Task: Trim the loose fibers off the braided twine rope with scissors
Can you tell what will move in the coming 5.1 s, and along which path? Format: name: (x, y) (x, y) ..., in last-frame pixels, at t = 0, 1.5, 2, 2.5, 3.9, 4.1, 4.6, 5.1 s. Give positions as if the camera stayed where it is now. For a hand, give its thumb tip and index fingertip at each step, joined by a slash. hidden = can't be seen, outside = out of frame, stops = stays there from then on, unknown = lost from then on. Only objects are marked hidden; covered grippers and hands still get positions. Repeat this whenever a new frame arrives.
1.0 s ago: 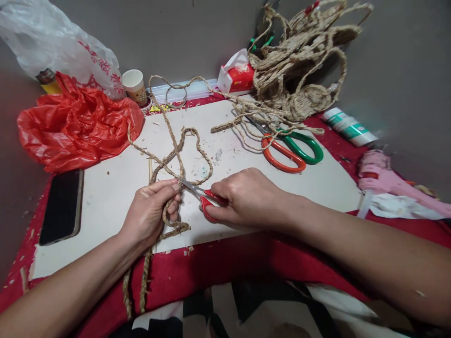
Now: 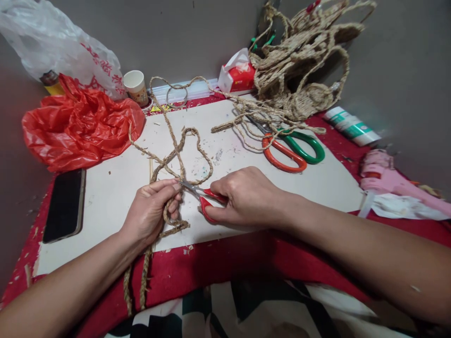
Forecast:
small red-handled scissors: (202, 195) (198, 182) (198, 180) (200, 179) (206, 185) (202, 187) (202, 188) (211, 163)
braided twine rope: (180, 184) (178, 175) (177, 175) (178, 176) (176, 180) (178, 180) (180, 182) (179, 179)
left hand: (184, 186)/(181, 187) (178, 188)/(178, 171) (177, 189)/(177, 169) (178, 186)/(177, 170) (180, 186)/(178, 181) (181, 187)/(179, 183) (184, 189)/(178, 187) (182, 186)/(179, 183)
right hand: (208, 205)/(224, 206) (204, 188)/(216, 191) (204, 187)/(217, 188) (206, 186)/(216, 189) (213, 195)/(221, 191) (210, 197)/(221, 193) (208, 198)/(223, 197) (203, 175)/(235, 180)

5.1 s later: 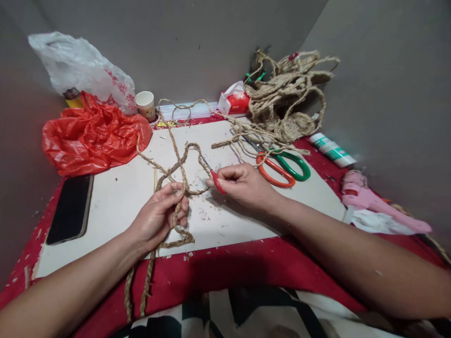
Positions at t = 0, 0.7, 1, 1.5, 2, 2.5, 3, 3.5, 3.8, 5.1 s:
small red-handled scissors: (213, 175) (184, 150) (185, 134) (189, 129) (187, 133) (220, 132) (225, 176) (229, 165) (247, 125) (258, 88)
braided twine rope: (184, 187) (181, 185) (184, 177) (181, 176) (183, 176) (197, 191) (200, 197) (208, 200) (203, 189) (192, 180)
left hand: (186, 194)/(184, 191) (193, 202)/(182, 197) (189, 196)/(191, 205) (183, 191)/(182, 187) (179, 190)/(187, 195) (196, 216)/(203, 212) (202, 217)/(209, 218) (207, 219)/(205, 218) (192, 204)/(193, 208) (83, 190)/(76, 164)
right hand: (206, 185)/(234, 191) (178, 140)/(182, 157) (181, 117)/(184, 136) (186, 111)/(188, 133) (180, 115)/(184, 137) (208, 122)/(205, 144) (220, 174)/(213, 192) (223, 156)/(221, 173) (237, 111)/(239, 134) (252, 64)/(257, 90)

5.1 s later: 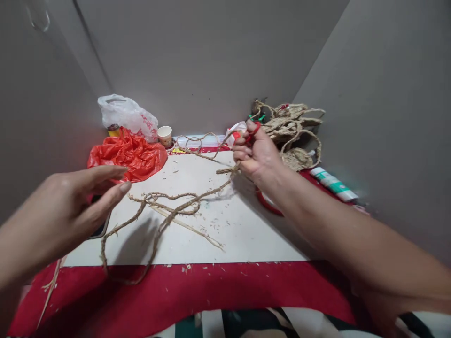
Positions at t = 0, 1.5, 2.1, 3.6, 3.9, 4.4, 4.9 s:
small red-handled scissors: (249, 133) (244, 200) (219, 204) (219, 197) (225, 196) stops
left hand: (127, 193)/(123, 177) (204, 198)/(200, 197) (205, 199)/(203, 199) (208, 203)/(207, 187) (208, 202)/(207, 187) (207, 203)/(207, 192) (208, 203)/(208, 192)
right hand: (244, 118)/(249, 135) (240, 208)/(254, 221) (222, 212)/(235, 205) (221, 191)/(221, 215) (225, 193)/(230, 214) (229, 194)/(227, 220) (228, 194)/(240, 220)

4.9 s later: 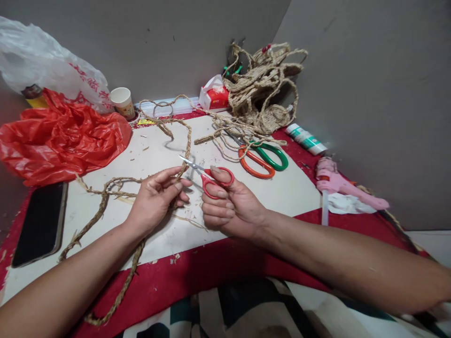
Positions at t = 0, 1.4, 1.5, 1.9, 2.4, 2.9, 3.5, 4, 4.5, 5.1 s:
small red-handled scissors: (206, 175) (203, 189) (203, 187) (204, 188) (205, 185) (208, 185) (199, 192) (205, 188) (200, 186) (204, 193)
braided twine rope: (180, 173) (174, 168) (175, 168) (176, 168) (176, 169) (174, 170) (177, 170) (171, 167) (179, 171) (182, 178)
left hand: (187, 185)/(185, 170) (179, 175)/(175, 169) (180, 176)/(176, 170) (180, 179)/(177, 169) (182, 180)/(176, 171) (179, 177)/(176, 168) (182, 179)/(178, 173) (172, 172)/(174, 166) (179, 180)/(181, 176) (180, 183)/(182, 180)
right hand: (210, 169)/(228, 199) (207, 185)/(219, 214) (208, 183)/(221, 213) (208, 182)/(224, 215) (210, 180)/(224, 210) (213, 181)/(228, 211) (190, 209)/(222, 212) (195, 203)/(227, 206) (204, 197)/(220, 201) (209, 201)/(225, 206)

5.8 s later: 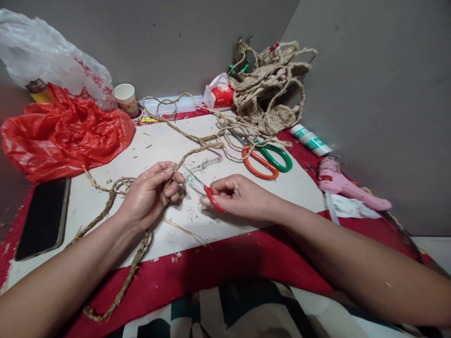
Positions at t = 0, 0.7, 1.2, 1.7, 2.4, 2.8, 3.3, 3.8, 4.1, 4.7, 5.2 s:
small red-handled scissors: (206, 191) (213, 181) (206, 188) (209, 192) (212, 199) (213, 188) (211, 186) (210, 182) (223, 169) (212, 188) (213, 190)
braided twine rope: (175, 169) (182, 169) (181, 168) (186, 176) (188, 183) (184, 176) (178, 167) (185, 168) (183, 172) (174, 167) (180, 168)
left hand: (177, 172)/(176, 169) (182, 174)/(185, 177) (181, 175)/(184, 173) (188, 178)/(188, 181) (187, 183)/(188, 193) (183, 178)/(183, 185) (179, 169)/(178, 171) (181, 186)/(186, 171) (183, 178)/(184, 186) (180, 170)/(180, 173) (183, 174)/(181, 171)
right hand: (200, 206)/(226, 206) (200, 194)/(233, 197) (210, 203)/(231, 205) (213, 202)/(230, 204) (216, 207)/(238, 214) (214, 199)/(240, 203) (204, 201)/(235, 205) (205, 193)/(232, 203) (211, 180)/(244, 190) (204, 204)/(230, 206) (219, 188)/(228, 217)

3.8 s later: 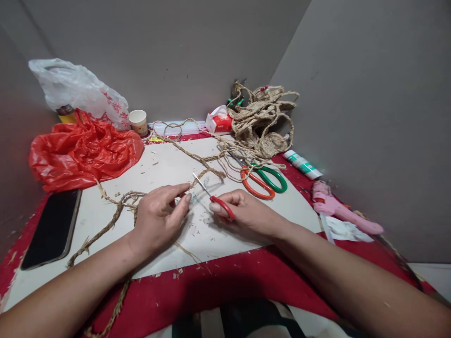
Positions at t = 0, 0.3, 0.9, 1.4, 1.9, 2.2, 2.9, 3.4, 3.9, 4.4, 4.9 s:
small red-handled scissors: (214, 199) (225, 188) (215, 204) (216, 207) (216, 204) (216, 202) (215, 202) (212, 205) (213, 205) (214, 204) (209, 207)
braided twine rope: (191, 185) (189, 189) (182, 184) (187, 185) (188, 184) (187, 183) (182, 183) (186, 185) (188, 188) (182, 185) (187, 194)
left hand: (187, 202)/(192, 188) (189, 195)/(189, 201) (187, 187)/(186, 189) (189, 190)/(187, 187) (189, 192)/(187, 186) (190, 191)/(187, 186) (184, 187)/(184, 179) (189, 191)/(185, 188) (192, 194)/(184, 190) (185, 188)/(179, 184) (191, 193)/(191, 194)
right hand: (209, 209)/(233, 220) (214, 198)/(244, 208) (207, 219)/(231, 222) (222, 205)/(229, 233) (223, 196)/(237, 229) (221, 202)/(238, 229) (216, 204)/(227, 229) (213, 203)/(228, 231) (216, 200)/(230, 229) (207, 210)/(227, 230) (212, 218)/(227, 221)

